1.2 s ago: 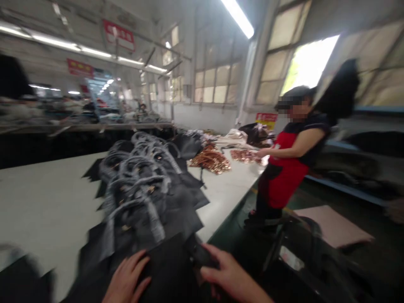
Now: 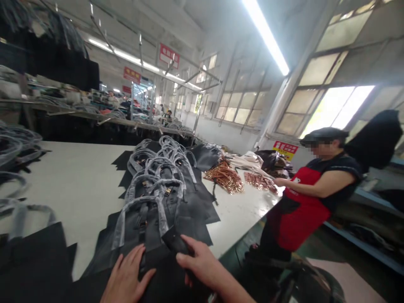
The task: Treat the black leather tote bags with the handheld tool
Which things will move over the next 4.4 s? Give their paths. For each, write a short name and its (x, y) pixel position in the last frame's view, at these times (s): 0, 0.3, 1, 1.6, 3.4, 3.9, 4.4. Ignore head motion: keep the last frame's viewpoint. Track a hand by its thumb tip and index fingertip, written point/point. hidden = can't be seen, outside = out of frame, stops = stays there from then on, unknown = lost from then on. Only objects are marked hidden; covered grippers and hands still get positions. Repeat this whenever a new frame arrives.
black handheld tool: (181, 252) (169, 283) (162, 278) (132, 302) (237, 284) hidden hidden
black leather tote bag with wrapped handles: (155, 271) (155, 271) (155, 271) (155, 271) outside outside outside
left hand: (151, 268)/(147, 249) (116, 287)/(115, 271) outside/(100, 288) outside (121, 259)/(100, 264) (78, 241)/(58, 243) (77, 255)/(76, 239)
right hand: (178, 259)/(175, 244) (164, 288)/(165, 267) (147, 276)/(149, 269) outside/(111, 300) (227, 277)/(226, 258) unknown

